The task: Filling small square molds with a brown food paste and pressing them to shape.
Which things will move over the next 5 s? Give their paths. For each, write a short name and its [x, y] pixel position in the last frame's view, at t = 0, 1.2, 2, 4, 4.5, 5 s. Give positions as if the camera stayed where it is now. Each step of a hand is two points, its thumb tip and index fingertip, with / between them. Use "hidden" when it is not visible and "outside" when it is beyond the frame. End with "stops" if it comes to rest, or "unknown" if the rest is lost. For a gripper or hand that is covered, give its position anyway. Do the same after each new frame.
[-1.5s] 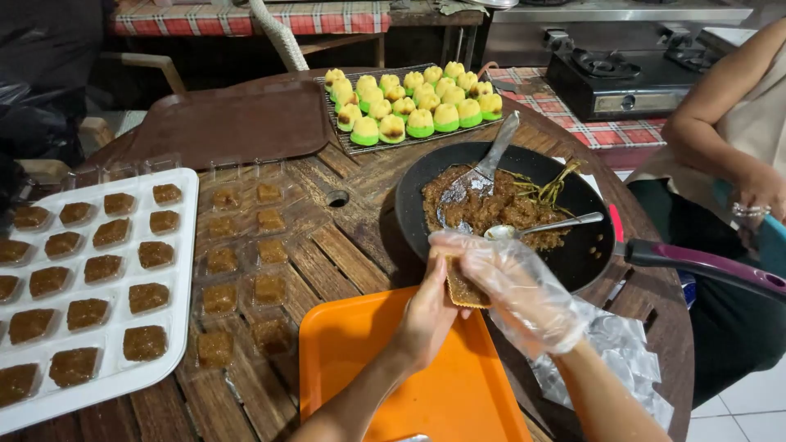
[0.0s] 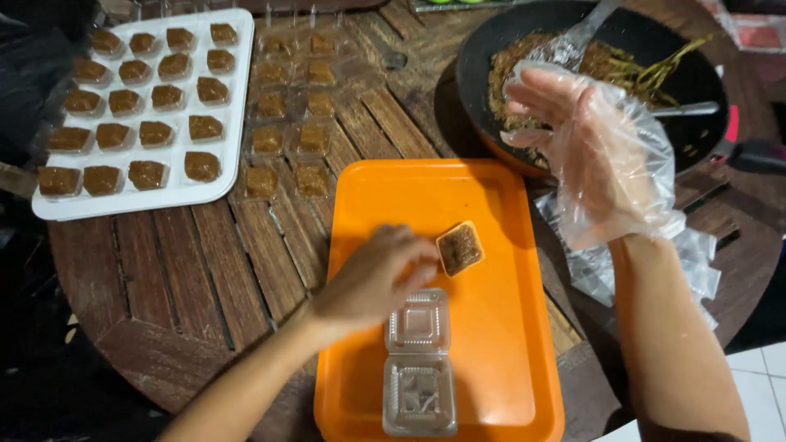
stack of clear plastic containers: [419, 360] [416, 365] [425, 371] [429, 352] [411, 344] [411, 344]
left hand: [435, 270]/[439, 266] [417, 305]/[438, 302] [414, 310]/[437, 312] [364, 329]/[426, 341] [364, 245]/[356, 204] [392, 316]/[392, 302]
right hand: [591, 101]/[529, 80] [524, 130]/[482, 112] [513, 145]/[475, 129] [470, 180]/[448, 161] [469, 175]/[444, 156] [463, 183]/[445, 164]

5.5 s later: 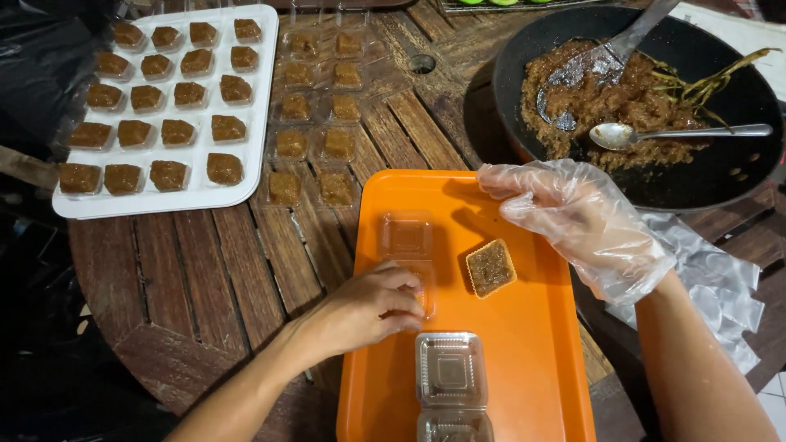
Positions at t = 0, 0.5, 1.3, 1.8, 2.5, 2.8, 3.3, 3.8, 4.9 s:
small orange square mold: [490, 268] [490, 268] [490, 268] [490, 268] [490, 268] [490, 268] [490, 274] [489, 217] [504, 184]
clear plastic clamshell container: [407, 262] [410, 266] [415, 262] [410, 269] [400, 314] [395, 355] [406, 365] [401, 302] [415, 239]
left hand: [417, 329]/[414, 323] [406, 270]/[425, 261] [424, 222]/[433, 214] [417, 221]/[429, 221] [423, 243]/[428, 252] [397, 306]/[409, 278] [403, 365]/[404, 357] [381, 267]/[389, 262] [392, 209]/[395, 200]
right hand: [508, 209]/[484, 184] [502, 209]/[480, 188] [492, 207]/[477, 181] [492, 206]/[478, 179] [489, 204]/[477, 181] [498, 222]/[476, 192] [512, 287]/[454, 235] [493, 252]/[470, 205] [479, 225]/[487, 174]

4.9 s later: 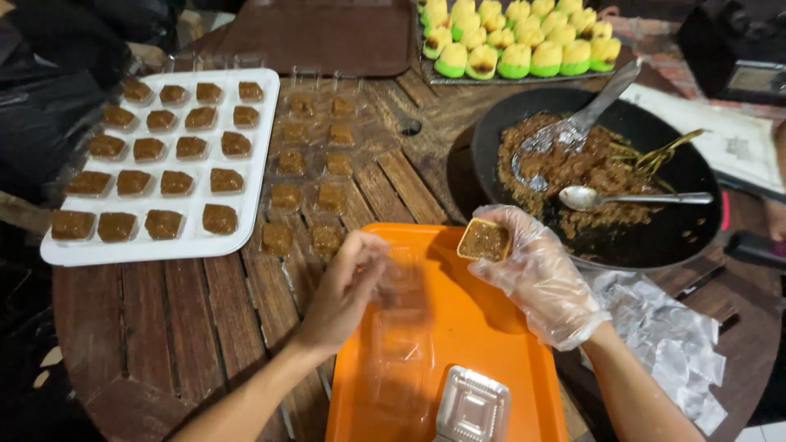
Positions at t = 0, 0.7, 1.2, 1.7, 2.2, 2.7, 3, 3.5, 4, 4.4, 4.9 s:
small orange square mold: [484, 242] [474, 250] [481, 232] [483, 250] [476, 249] [446, 260] [434, 269] [431, 277] [431, 273] [437, 260] [445, 266]
clear plastic clamshell container: [402, 292] [427, 249] [441, 209] [454, 204] [450, 209] [446, 219] [457, 224] [462, 232] [453, 227] [455, 225] [463, 228]
left hand: [380, 264]/[384, 255] [414, 197]/[412, 192] [408, 189]/[444, 180] [439, 201]/[454, 174] [419, 207]/[467, 199] [448, 230]/[465, 225] [448, 212]/[474, 242] [441, 210]/[467, 246] [437, 205]/[464, 248] [430, 207]/[471, 238] [438, 214]/[472, 244]
right hand: [461, 280]/[468, 233] [453, 280]/[464, 231] [467, 258]/[481, 213] [472, 268]/[482, 218] [465, 262]/[488, 213] [463, 274]/[448, 223] [451, 284]/[429, 242] [448, 283]/[425, 255] [449, 280]/[430, 240] [451, 275]/[425, 238] [467, 279]/[426, 243]

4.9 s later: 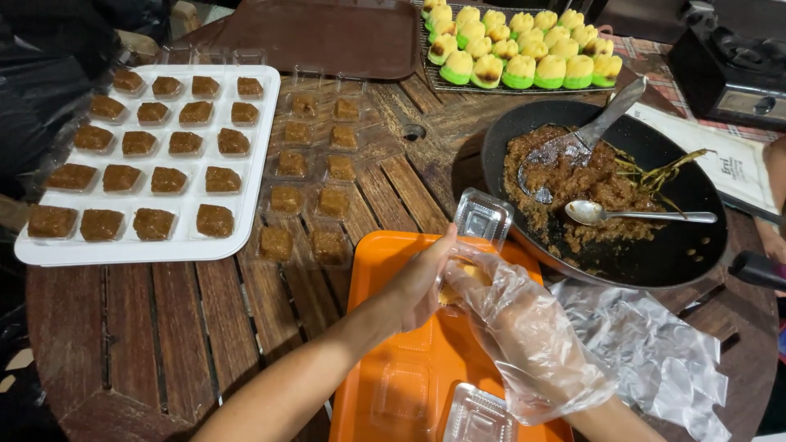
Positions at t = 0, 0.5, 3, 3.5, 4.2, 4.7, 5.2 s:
small orange square mold: [461, 282] [458, 283] hidden hidden [521, 259] [387, 353] [387, 353]
clear plastic clamshell container: [476, 242] [469, 246] [386, 123] [385, 114] [386, 110] [389, 149] [394, 184]
orange plastic tray: [450, 354] [450, 354] [450, 354] [450, 354] [450, 354] [450, 354] [472, 387]
left hand: [452, 227]/[484, 259] [447, 225]/[486, 256] [424, 153]/[404, 113] [410, 155]/[401, 110] [412, 144]/[406, 107] [422, 183]/[408, 137] [428, 221]/[424, 174]

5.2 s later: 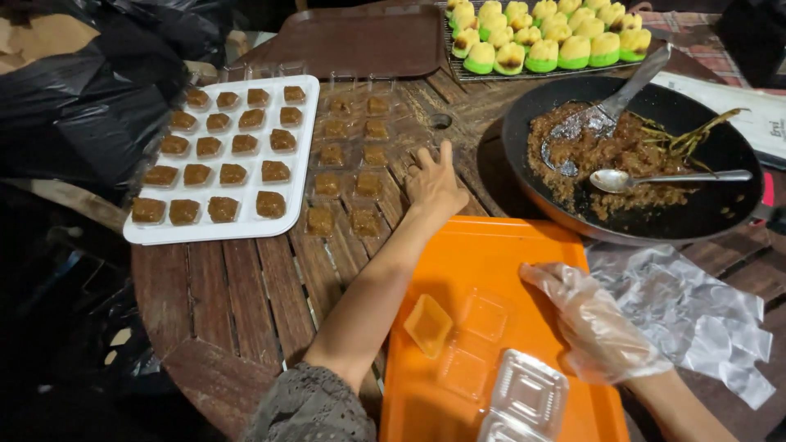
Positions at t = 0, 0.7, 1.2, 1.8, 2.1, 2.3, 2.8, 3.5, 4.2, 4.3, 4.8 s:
small orange square mold: [427, 325] [427, 325] [427, 325] [470, 349] [473, 354] [472, 357] [468, 355] [474, 356] [468, 346] [468, 348] [464, 338]
clear plastic clamshell container: [421, 166] [404, 211] [408, 219] stops
orange plastic tray: [501, 346] [545, 369] [536, 337] stops
metal spoon: [652, 179] [652, 179] [652, 179] [652, 179] [645, 167] [640, 172] [630, 178] [607, 171] [599, 167] [599, 167] [622, 167]
left hand: [453, 197]/[447, 154] [435, 244]/[421, 208] [492, 363]/[496, 286] [483, 366]/[494, 307] [488, 354]/[494, 313] [481, 353]/[494, 313] [473, 353]/[490, 312] [484, 363]/[492, 314] [474, 343]/[484, 314] [472, 344]/[485, 314] [465, 340]/[480, 302]
right hand: [574, 354]/[527, 268] [617, 384]/[581, 294] [654, 296]/[624, 266] [658, 212]/[656, 219] [647, 212]/[626, 185] [635, 215]/[612, 178] [615, 211]/[610, 201] [599, 211]/[592, 189] [603, 210]/[581, 185] [600, 209]/[581, 191] [602, 216]/[589, 195]

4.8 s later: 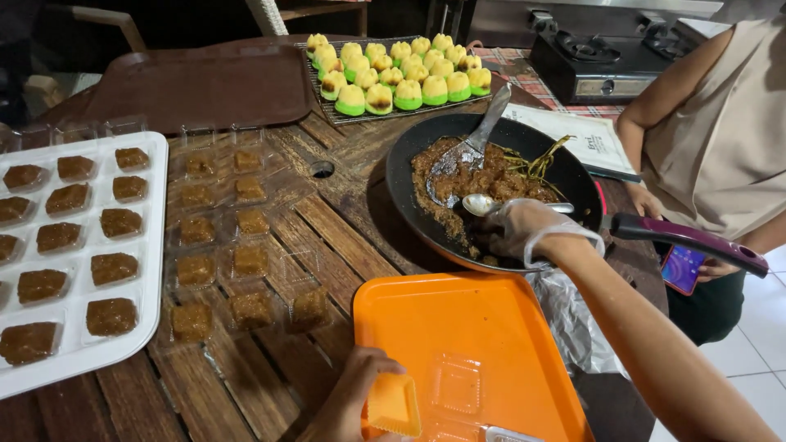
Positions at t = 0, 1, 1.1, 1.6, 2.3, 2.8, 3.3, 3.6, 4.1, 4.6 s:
small orange square mold: [393, 404] [392, 398] [392, 399] [386, 387] [401, 335] [439, 235] [448, 243] [448, 234] [447, 241] [447, 242]
lump of brown paste: hidden hidden hidden hidden hidden [496, 241] [477, 229] [458, 232] [450, 240] [448, 242]
left hand: [396, 429]/[403, 377] [399, 427]/[398, 374] [401, 422]/[399, 372] [406, 417]/[399, 358] [410, 359]/[412, 314] [439, 240]/[426, 202] [423, 218]/[439, 203] [433, 225]/[448, 207] [433, 229]/[444, 209] [430, 230]/[442, 212]
right hand: [493, 249]/[477, 229] [478, 252]/[460, 250] [480, 253]/[475, 257] [493, 253]/[479, 257] [512, 250]/[504, 255] [494, 259]/[471, 251] [487, 243]/[470, 213] [471, 247]/[445, 219] [461, 247]/[450, 244] [467, 250]/[452, 233]

